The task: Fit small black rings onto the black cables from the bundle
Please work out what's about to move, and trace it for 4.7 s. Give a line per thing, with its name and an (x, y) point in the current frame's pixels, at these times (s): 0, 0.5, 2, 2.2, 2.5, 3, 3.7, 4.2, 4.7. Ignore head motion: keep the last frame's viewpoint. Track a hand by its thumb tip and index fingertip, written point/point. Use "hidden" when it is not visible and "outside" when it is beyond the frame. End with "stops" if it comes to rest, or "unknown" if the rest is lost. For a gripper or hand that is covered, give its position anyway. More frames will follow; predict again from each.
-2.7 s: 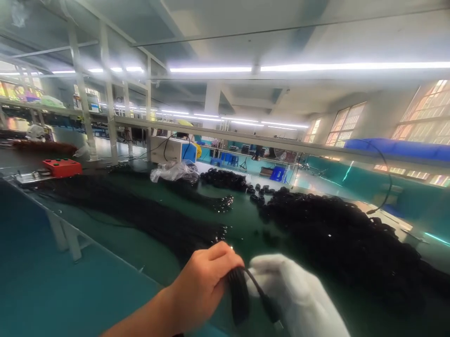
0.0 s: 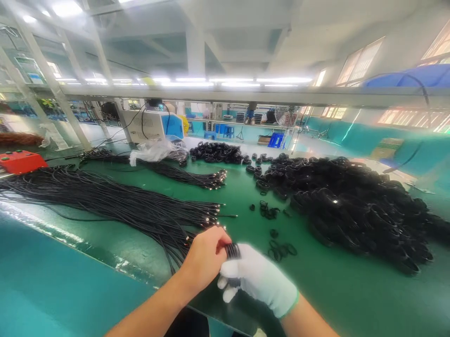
black cable: (233, 261) (293, 224) (249, 237) (245, 243) (252, 237) (260, 239) (246, 228) (240, 237) (238, 238)
small black ring: hidden (259, 266) (243, 241) (249, 254) (243, 240) (245, 221) (243, 219) hidden hidden
left hand: (223, 249)/(231, 248) (252, 249)/(255, 252) (239, 255)/(251, 226) (246, 267)/(250, 239) (238, 243)/(243, 248) (244, 226)/(249, 219) (244, 225)/(244, 216) (230, 230)/(241, 225) (239, 241)/(236, 245)
right hand: (220, 271)/(217, 266) (289, 212)/(283, 209) (243, 255)/(235, 229) (238, 258)/(235, 226) (244, 248)/(243, 234) (256, 258)/(244, 229) (244, 234)/(238, 215) (241, 247)/(232, 231) (238, 251)/(230, 234)

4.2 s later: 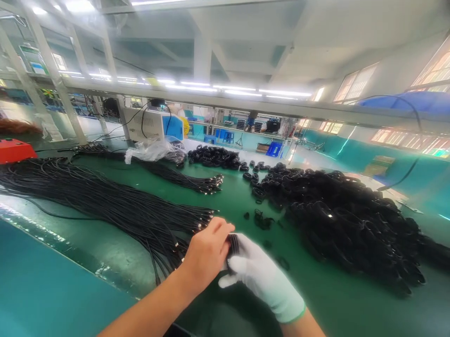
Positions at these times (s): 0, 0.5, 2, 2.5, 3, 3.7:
left hand: (222, 240)/(233, 235) (230, 253)/(227, 257) (195, 247)/(199, 249) (150, 213)/(151, 209) (154, 206)/(158, 206) (158, 212)/(159, 210)

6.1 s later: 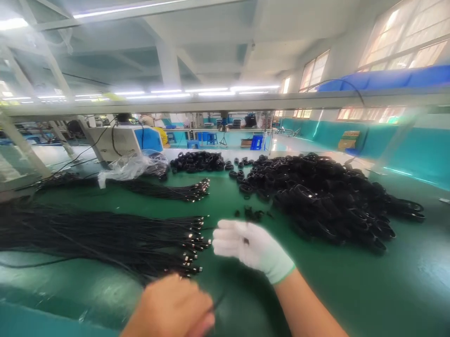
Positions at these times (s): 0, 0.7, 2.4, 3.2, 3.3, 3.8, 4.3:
black cable: (219, 301) (237, 248) (229, 255) (218, 280) (223, 268) (217, 267) (206, 292)
left hand: (203, 283)/(206, 287) (204, 271)/(204, 282) (199, 275)/(200, 284) (194, 262)/(197, 276) (193, 264)/(195, 277) (205, 285)/(202, 297) (200, 272)/(198, 272)
right hand: (237, 224)/(227, 228) (236, 225)/(237, 232) (228, 235)/(218, 230) (214, 264)/(203, 258) (220, 250)/(210, 245) (207, 259)/(199, 249) unknown

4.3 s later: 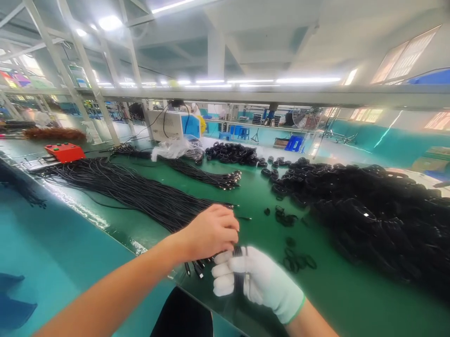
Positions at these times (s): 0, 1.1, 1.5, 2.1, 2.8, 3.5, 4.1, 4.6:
black cable: (238, 268) (241, 265) (251, 278) (251, 283) (241, 263) (240, 255) (240, 256) (293, 225)
left hand: (234, 249)/(232, 249) (234, 262)/(235, 257) (236, 270)/(246, 267) (244, 268)/(261, 266) (232, 246)/(249, 250) (233, 241)/(233, 240) (235, 244)/(234, 239) (251, 253)/(252, 256)

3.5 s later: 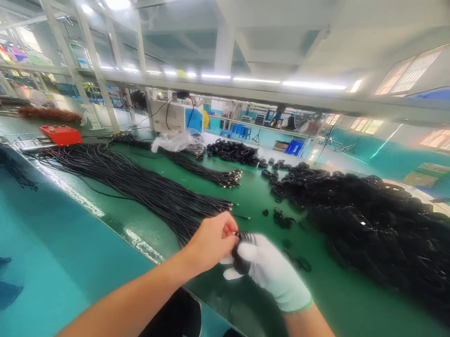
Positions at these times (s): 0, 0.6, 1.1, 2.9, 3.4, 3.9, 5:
black cable: (242, 253) (241, 254) (297, 227) hidden (253, 242) (257, 243) (252, 238)
small black ring: hidden hidden hidden hidden (258, 246) (247, 240) (248, 223)
left hand: (235, 238)/(235, 237) (236, 242)/(235, 237) (251, 251)/(251, 254) unknown
right hand: (237, 249)/(224, 243) (227, 258)/(225, 258) (298, 217)/(281, 213) unknown

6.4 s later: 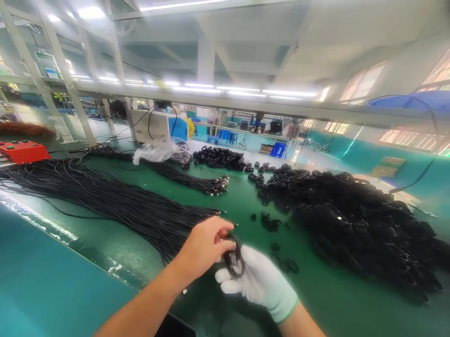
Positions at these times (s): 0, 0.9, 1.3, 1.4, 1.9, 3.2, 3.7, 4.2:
black cable: (233, 256) (254, 244) hidden hidden hidden hidden hidden hidden
right hand: (243, 249)/(223, 248) (262, 228)/(244, 228) (363, 217)/(376, 204) (358, 216)/(370, 203) (351, 204)/(350, 194) (352, 213)/(355, 208) (317, 210)/(313, 197) (232, 262)/(213, 275)

